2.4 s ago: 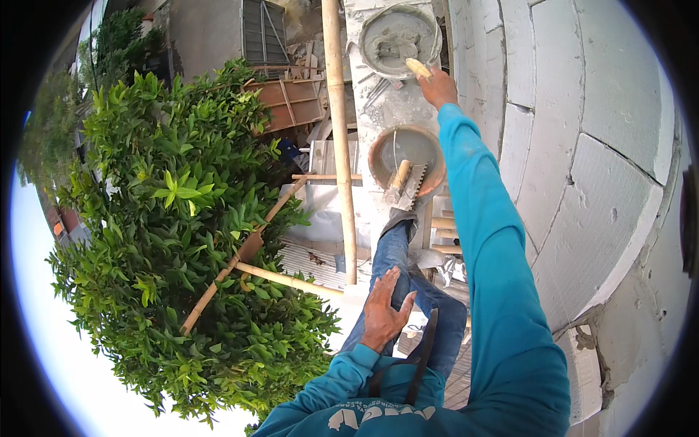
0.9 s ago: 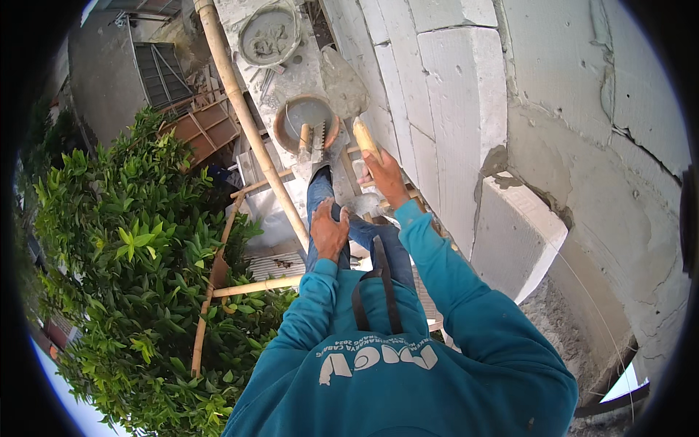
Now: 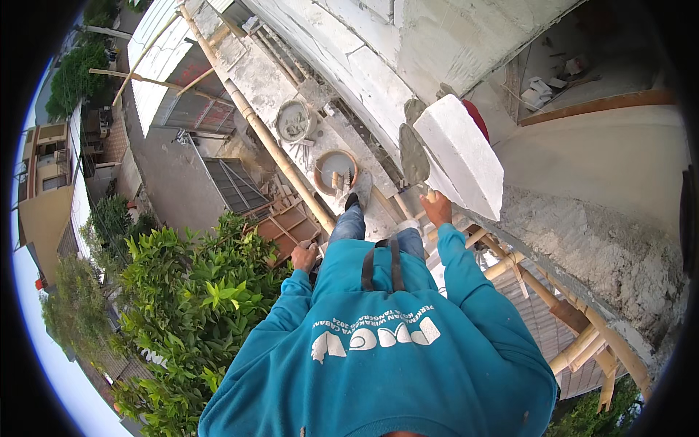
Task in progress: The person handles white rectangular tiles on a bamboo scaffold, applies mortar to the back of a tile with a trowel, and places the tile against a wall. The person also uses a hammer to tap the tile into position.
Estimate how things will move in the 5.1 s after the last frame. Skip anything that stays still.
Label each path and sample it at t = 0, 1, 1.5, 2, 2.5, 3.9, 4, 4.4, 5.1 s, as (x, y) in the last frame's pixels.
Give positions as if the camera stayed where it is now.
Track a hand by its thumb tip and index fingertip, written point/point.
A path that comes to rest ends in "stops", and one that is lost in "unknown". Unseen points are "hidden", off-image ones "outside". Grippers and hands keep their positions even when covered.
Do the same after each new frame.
wooden-handled mortar trowel: (416, 163) (450, 236) (449, 246) (486, 228) (493, 163) (481, 147) (485, 152) (458, 224) (416, 230)
left hand: (315, 245)/(311, 244) (400, 155)/(382, 141) (429, 113)/(408, 108) (433, 113)/(414, 111) (434, 111)/(413, 107) (428, 109)/(409, 104) (420, 106)/(402, 100) (409, 98)/(399, 97) (422, 110)/(406, 102)
right hand: (420, 197)/(431, 199) (454, 275)/(463, 271) (451, 281)/(459, 283) (481, 268)/(490, 267) (502, 209)/(511, 206) (497, 201)/(506, 197) (496, 205)/(506, 203) (457, 261)/(461, 266) (424, 264)/(433, 254)

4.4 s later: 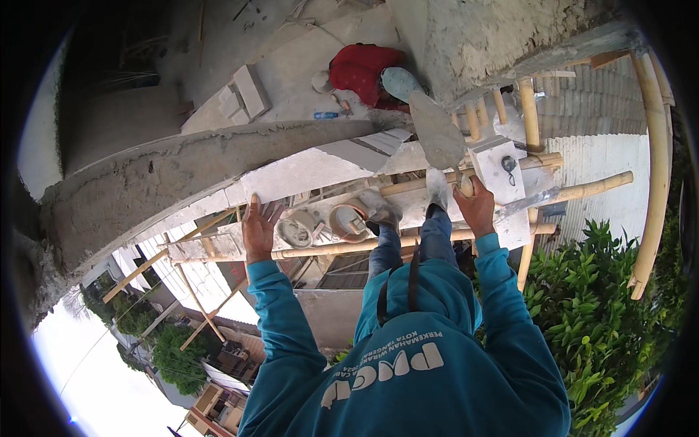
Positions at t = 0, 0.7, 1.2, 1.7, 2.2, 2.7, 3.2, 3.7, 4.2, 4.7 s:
wooden-handled mortar trowel: (440, 139) (431, 181) (354, 197) (301, 231) (301, 231) (301, 231) hidden hidden hidden hidden
left hand: (253, 199)/(261, 192) (262, 193)/(266, 188) (370, 265)/(371, 268) (389, 281)/(393, 283) (306, 242)/(307, 239) (342, 212)/(340, 205) (368, 235)/(361, 224) (360, 250)/(342, 237) (353, 251)/(335, 238) (359, 241)/(339, 232)
right hand: (452, 188)/(464, 182) (449, 211)/(448, 193) (349, 227)/(352, 216) (292, 253)/(288, 241) (400, 197)/(400, 183) (459, 216)/(462, 207) (458, 227)/(463, 219) (469, 221)/(477, 217) (473, 211)/(480, 213) (505, 218)/(512, 221)

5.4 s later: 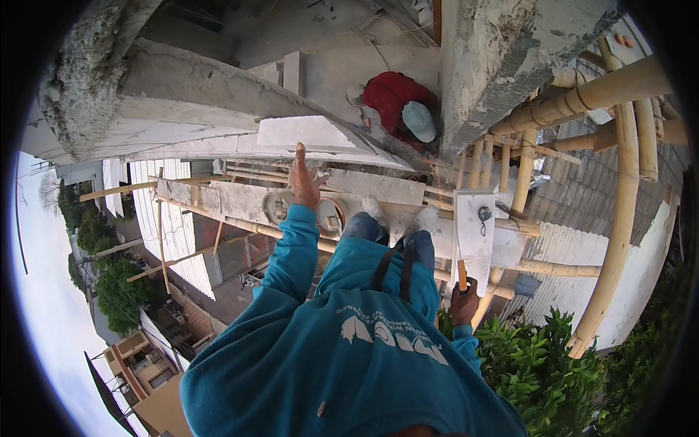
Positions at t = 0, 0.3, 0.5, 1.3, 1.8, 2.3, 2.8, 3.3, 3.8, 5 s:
hand saw with orange handle: (460, 249) (414, 180) (396, 172) (386, 152) (379, 145) (371, 143) (376, 147) (378, 149) (384, 160) (378, 147)
left hand: (300, 150)/(297, 150) (302, 135)/(305, 138) (304, 130)/(311, 133) (297, 131)/(307, 132) (299, 133)/(304, 133) (309, 134)/(311, 132) (302, 130)/(311, 132) stops
right hand: (457, 285)/(466, 279) (438, 237)/(447, 220) (427, 223)/(433, 202) (421, 210)/(418, 184) (410, 200)/(409, 178) (404, 192)/(403, 168) (408, 196)/(405, 172) (408, 198)/(405, 173) (418, 210)/(415, 184) (409, 200)/(407, 177)

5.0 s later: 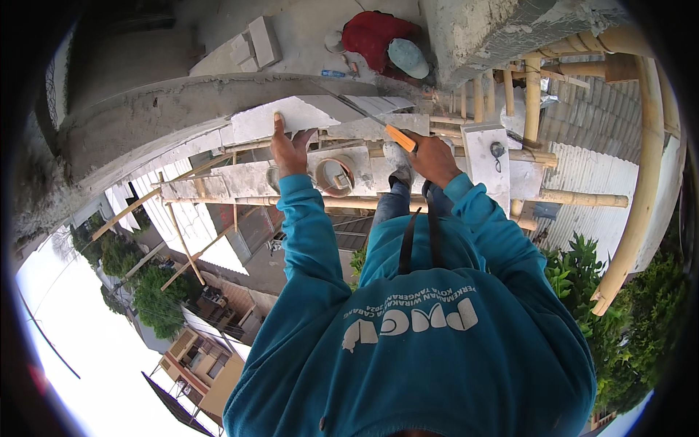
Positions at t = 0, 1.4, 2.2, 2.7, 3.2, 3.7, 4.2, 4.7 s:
hand saw with orange handle: (366, 115) (372, 126) (370, 116) (369, 115) (376, 122) stops
right hand: (413, 160)/(406, 135) (423, 174)/(413, 147) (412, 162)/(407, 138) (409, 162)/(404, 140) (421, 168)/(415, 144) (420, 165)/(414, 141) (422, 161)/(415, 139) (423, 158)/(418, 137)

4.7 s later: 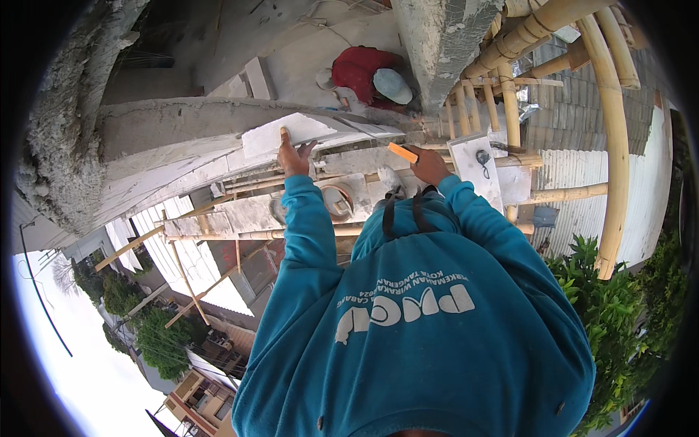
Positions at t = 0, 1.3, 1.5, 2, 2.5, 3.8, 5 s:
hand saw with orange handle: (372, 139) (396, 150) (389, 147) (383, 143) (366, 133) (383, 142) (386, 145)
right hand: (413, 164)/(407, 147) (440, 190)/(432, 168) (427, 186)/(421, 165) (420, 184)/(415, 163) (397, 166)/(394, 157) (419, 179)/(415, 159) (421, 183)/(415, 162)

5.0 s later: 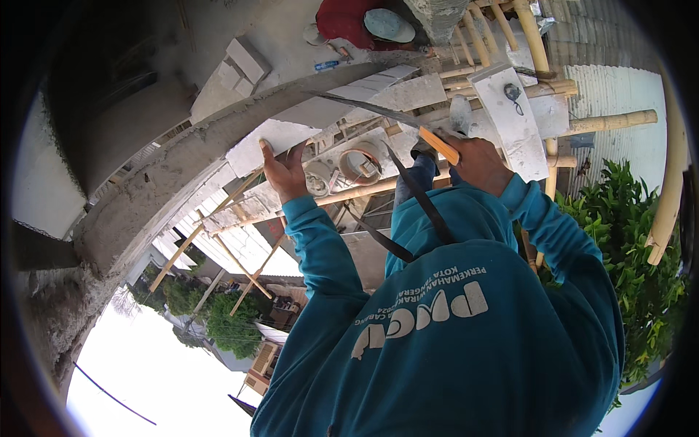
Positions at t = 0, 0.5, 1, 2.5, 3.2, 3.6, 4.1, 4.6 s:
hand saw with orange handle: (393, 115) (404, 117) (410, 120) (366, 99) (369, 95) (365, 98) (373, 98) (374, 93)
left hand: (261, 142)/(270, 132) (259, 145)/(269, 133) (260, 144)/(268, 134) (271, 128)/(282, 121) (270, 139)/(283, 131) (367, 210)/(372, 209) (397, 216)/(396, 213) (406, 213)/(405, 210)
right hand: (446, 154)/(434, 129) (456, 159)/(444, 132) (462, 157)/(448, 134) (421, 121)/(411, 100) (418, 118)/(411, 98) (416, 114)/(409, 96) (416, 110)/(406, 94) (418, 106)/(410, 92)

